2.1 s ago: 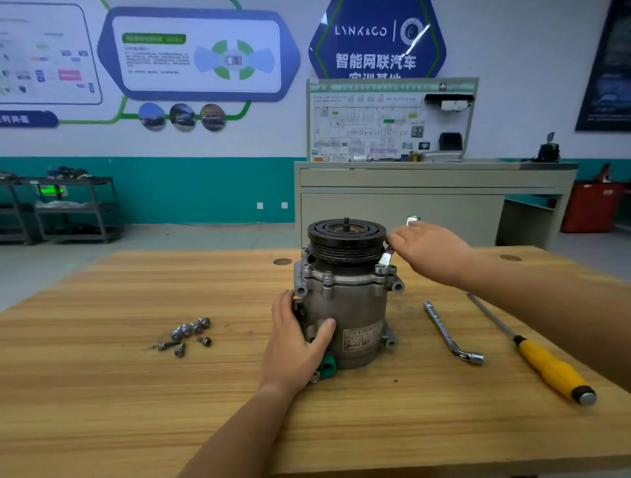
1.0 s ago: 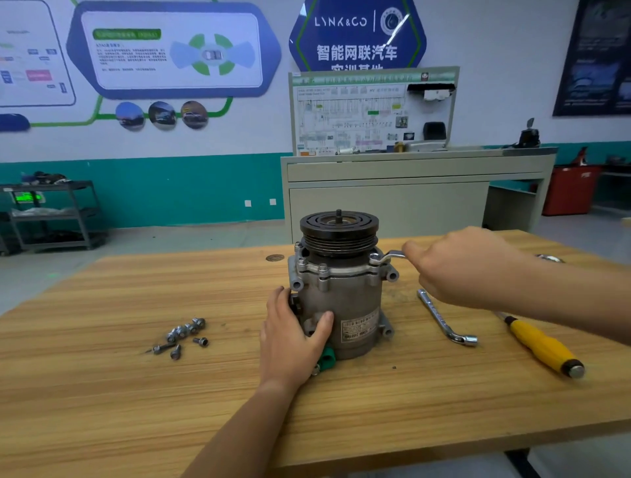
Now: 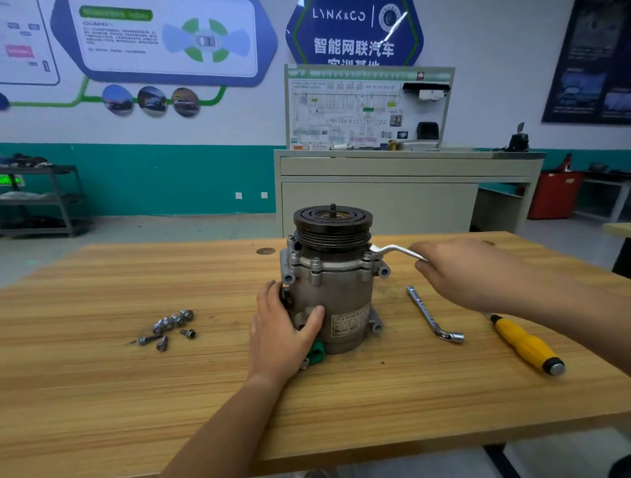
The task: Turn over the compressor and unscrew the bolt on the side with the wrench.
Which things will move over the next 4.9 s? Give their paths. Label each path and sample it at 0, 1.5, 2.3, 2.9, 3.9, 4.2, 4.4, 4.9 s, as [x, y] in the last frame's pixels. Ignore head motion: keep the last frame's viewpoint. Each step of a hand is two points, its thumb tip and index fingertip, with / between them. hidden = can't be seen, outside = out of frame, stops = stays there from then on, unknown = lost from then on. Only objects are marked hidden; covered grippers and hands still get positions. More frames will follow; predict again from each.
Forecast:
silver offset ring wrench: [434, 263] [437, 260] [444, 259] [403, 226] [449, 247] [449, 249] [445, 243] [434, 241]
right hand: [410, 256]/[405, 256] [434, 264]/[396, 242] [432, 257]/[398, 241] [394, 220]/[386, 204] [402, 256]/[399, 245] [411, 252]/[399, 245] [406, 247]/[400, 245] [421, 244]/[411, 241]

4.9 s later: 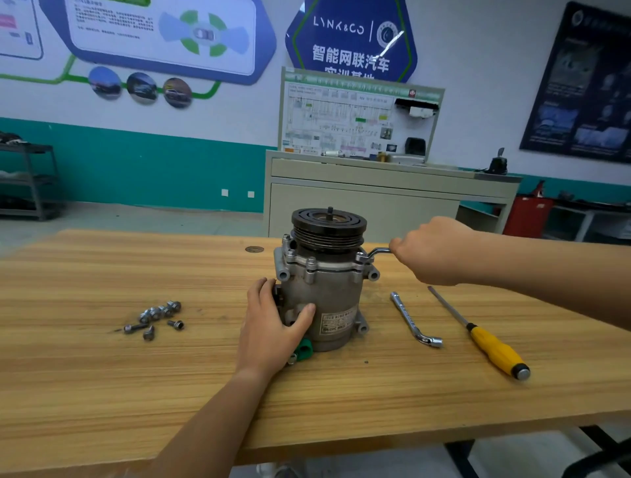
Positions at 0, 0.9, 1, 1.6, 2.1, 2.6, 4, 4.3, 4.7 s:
silver offset ring wrench: [422, 249] [423, 263] [425, 267] [430, 262] [422, 262] [433, 258] [420, 268] [436, 265] [420, 247]
right hand: [409, 251]/[401, 248] [415, 258]/[404, 258] [415, 263]/[400, 264] [402, 264]/[381, 253] [399, 261]/[371, 237] [407, 259]/[393, 253] [395, 261]/[394, 257] [404, 258]/[397, 250] [399, 245]/[385, 235]

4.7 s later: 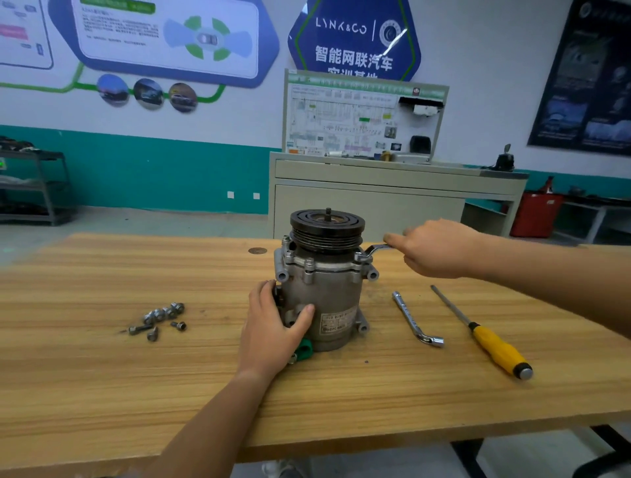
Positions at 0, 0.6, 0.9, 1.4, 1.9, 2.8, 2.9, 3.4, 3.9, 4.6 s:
silver offset ring wrench: [419, 246] [414, 241] [415, 272] [434, 266] [381, 378] [434, 266] [432, 262] [407, 237] [426, 234] [434, 260]
right hand: [398, 244]/[384, 235] [408, 252]/[393, 244] [403, 268]/[386, 255] [409, 260]/[397, 258] [365, 369]/[370, 373] [412, 264]/[396, 254] [406, 263]/[394, 254] [406, 244]/[392, 237] [417, 239]/[413, 240] [404, 262]/[397, 260]

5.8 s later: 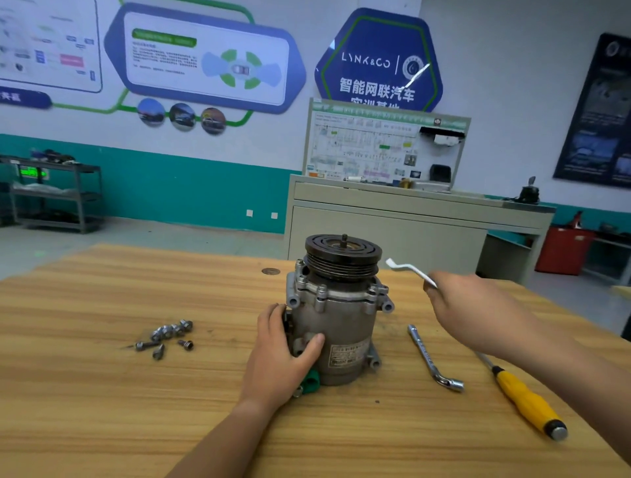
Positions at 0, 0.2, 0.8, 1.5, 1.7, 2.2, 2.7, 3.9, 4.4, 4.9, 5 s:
silver offset ring wrench: [437, 286] [439, 298] [450, 292] [426, 255] [433, 296] [459, 305] [442, 284] [442, 300] [433, 278] [403, 258] [425, 238]
right hand: [424, 280]/[423, 292] [424, 292]/[410, 289] [412, 289]/[401, 280] [414, 245]/[414, 246] [409, 285]/[413, 294] [420, 293]/[402, 284] [430, 280]/[410, 273] [413, 294]/[404, 292] [426, 282]/[420, 286] [396, 255]/[388, 245] [413, 241]/[413, 237]

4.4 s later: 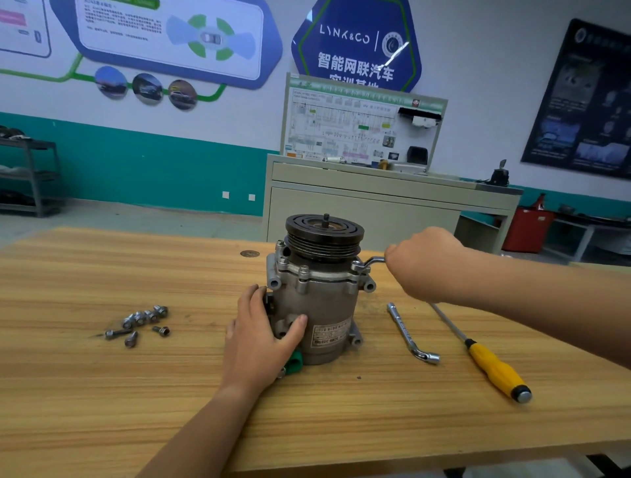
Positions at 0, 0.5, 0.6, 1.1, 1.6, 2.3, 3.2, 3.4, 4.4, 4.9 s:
silver offset ring wrench: [414, 256] [384, 237] [407, 217] [434, 281] [404, 248] [440, 292] [429, 262] [416, 249] [415, 274] [435, 270]
left hand: [303, 315]/[266, 283] [303, 315]/[266, 283] [302, 314]/[266, 284] [302, 314]/[265, 285] [302, 313]/[265, 283] [302, 312]/[264, 281] [303, 312]/[265, 281] [303, 314]/[265, 282] [303, 311]/[265, 281] [284, 304]/[260, 283]
right hand: [407, 260]/[401, 264] [378, 233]/[369, 224] [395, 219]/[395, 216] [409, 272]/[390, 266] [405, 252]/[388, 243] [418, 280]/[394, 261] [404, 260]/[377, 243] [408, 246]/[386, 244] [388, 260]/[390, 268] [401, 266]/[390, 271]

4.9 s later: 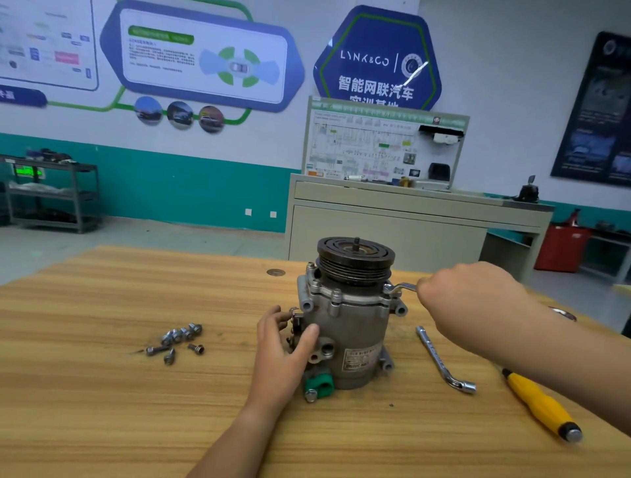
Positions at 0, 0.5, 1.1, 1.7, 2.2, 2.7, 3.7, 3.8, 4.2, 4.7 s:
silver offset ring wrench: [471, 298] [458, 321] [463, 315] [412, 268] [448, 306] [474, 300] [417, 263] [439, 265] [460, 307] [468, 305]
left hand: [316, 327]/[291, 306] [331, 347]/[301, 308] [325, 349]/[301, 313] [323, 349]/[297, 313] [326, 349]/[301, 316] [324, 350]/[298, 315] stops
right hand: [436, 293]/[424, 298] [442, 312]/[416, 293] [441, 308]/[412, 275] [412, 269]/[396, 261] [438, 310]/[427, 274] [447, 293]/[411, 267] [411, 257]/[402, 251] [424, 255]/[421, 247] [439, 299]/[418, 276] [441, 299]/[417, 271]

